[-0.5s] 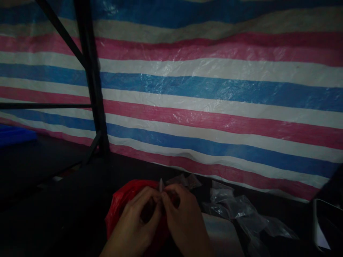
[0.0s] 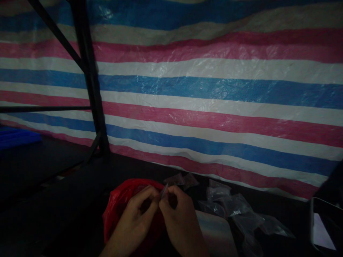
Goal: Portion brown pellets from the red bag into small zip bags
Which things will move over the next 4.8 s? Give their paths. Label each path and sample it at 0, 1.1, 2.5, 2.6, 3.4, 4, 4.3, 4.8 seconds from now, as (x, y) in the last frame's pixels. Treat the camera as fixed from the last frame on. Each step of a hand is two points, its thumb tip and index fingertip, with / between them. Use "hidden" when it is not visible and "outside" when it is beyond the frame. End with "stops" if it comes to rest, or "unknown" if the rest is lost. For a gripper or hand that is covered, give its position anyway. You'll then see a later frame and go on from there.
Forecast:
small clear zip bag: (163, 193) (139, 193) hidden hidden hidden hidden hidden hidden
small clear zip bag: (174, 180) (174, 180) (174, 180) (174, 180) (154, 218) (154, 190) (151, 193) (154, 191)
left hand: (165, 192)/(163, 196) (145, 195)/(145, 177) (138, 196)/(137, 180) (136, 195)/(135, 180) (136, 187)/(149, 196) (141, 191)/(141, 201) (147, 197)/(139, 205) (147, 194)/(150, 202)
right hand: (163, 198)/(158, 202) (147, 201)/(150, 182) (190, 186)/(190, 183) (179, 191)/(177, 191) unknown

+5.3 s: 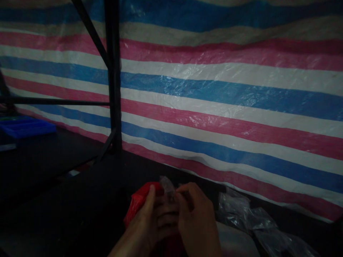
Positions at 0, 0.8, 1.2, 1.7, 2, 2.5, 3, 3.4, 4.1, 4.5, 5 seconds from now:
small clear zip bag: (169, 191) (165, 196) (169, 195) (173, 194) (173, 196) (173, 193) (172, 190) (174, 191) (197, 188) (223, 205) hidden
small clear zip bag: (189, 190) (189, 190) (189, 190) (189, 190) (189, 190) (189, 190) (189, 190) (189, 190) (189, 190) (189, 190) (183, 185)
left hand: (159, 183)/(171, 196) (166, 203)/(167, 185) (173, 201)/(173, 184) (171, 203)/(168, 183) (170, 207)/(168, 182) (167, 201)/(170, 193) (168, 200)/(171, 191) (166, 199)/(171, 192) (170, 206)/(171, 182) (164, 194)/(164, 183) (160, 193)/(165, 193)
right hand: (181, 195)/(174, 198) (165, 207)/(168, 180) (176, 192)/(172, 184) (181, 193)/(175, 181) (179, 195)/(171, 184) (180, 197)/(177, 183) (180, 195)/(173, 185) (183, 198)/(177, 181) (208, 189)/(207, 180) (222, 197)/(218, 192) (192, 193)/(187, 192)

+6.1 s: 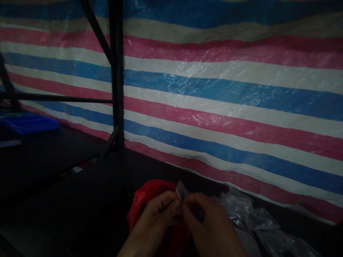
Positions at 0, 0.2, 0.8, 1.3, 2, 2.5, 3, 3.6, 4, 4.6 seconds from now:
red plastic bag of pellets: (160, 213) (160, 213) (160, 213) (160, 213) (160, 213) (160, 213) (160, 213) (167, 210) stops
small clear zip bag: (181, 193) (177, 193) (171, 189) (166, 184) (172, 189) (175, 190) (212, 189) (195, 182) stops
left hand: (185, 199)/(189, 206) (183, 199)/(184, 204) (163, 182)/(175, 195) (171, 187)/(166, 172) (174, 198)/(171, 176) (174, 201)/(171, 177) (157, 191)/(151, 172) (148, 188)/(144, 186) unknown
right hand: (184, 205)/(179, 210) (179, 204)/(175, 211) (182, 197)/(177, 201) (189, 194)/(182, 184) (179, 191)/(175, 179) (179, 191)/(177, 176) (212, 186)/(214, 176) (198, 196)/(188, 189) (203, 192)/(198, 186) (208, 190)/(205, 182)

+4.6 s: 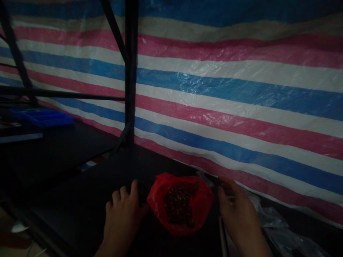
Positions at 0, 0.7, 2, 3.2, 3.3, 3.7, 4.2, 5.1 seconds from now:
red plastic bag of pellets: (180, 204) (180, 204) (179, 200) (184, 208) (183, 207) (181, 211) stops
small clear zip bag: hidden hidden hidden (231, 202) (231, 202) (229, 202) (238, 189) (271, 204)
left hand: (140, 198)/(134, 183) (110, 198)/(121, 204) (175, 205)/(186, 207) (172, 198)/(181, 187) (174, 198)/(184, 188) unknown
right hand: (221, 186)/(216, 179) (225, 187)/(220, 179) (197, 201)/(190, 202) (236, 195)/(226, 182) (243, 193)/(233, 181) (241, 205)/(238, 195) (254, 195)/(248, 197) (232, 218)/(222, 203)

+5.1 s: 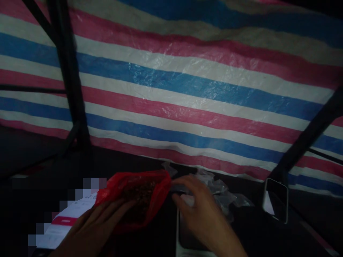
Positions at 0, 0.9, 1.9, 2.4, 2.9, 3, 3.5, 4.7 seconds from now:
small clear zip bag: (169, 168) (169, 168) (169, 168) (172, 170) (174, 174) stops
left hand: (110, 231)/(133, 204) (116, 232)/(130, 213) unknown
right hand: (176, 196)/(169, 186) (217, 195)/(207, 190) (191, 180)/(191, 171) (168, 176)/(168, 170) (220, 217)/(214, 219) (223, 234)/(215, 234) outside outside

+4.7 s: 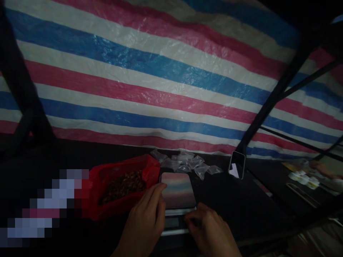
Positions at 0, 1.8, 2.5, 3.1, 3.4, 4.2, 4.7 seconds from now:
small clear zip bag: hidden hidden hidden hidden (167, 164) (159, 173) (121, 190)
left hand: (158, 197)/(167, 187) (161, 200)/(171, 207) (168, 203)/(180, 202) (165, 186)/(167, 174) (156, 178)/(156, 169) (165, 174)/(163, 165) (129, 180)/(124, 177)

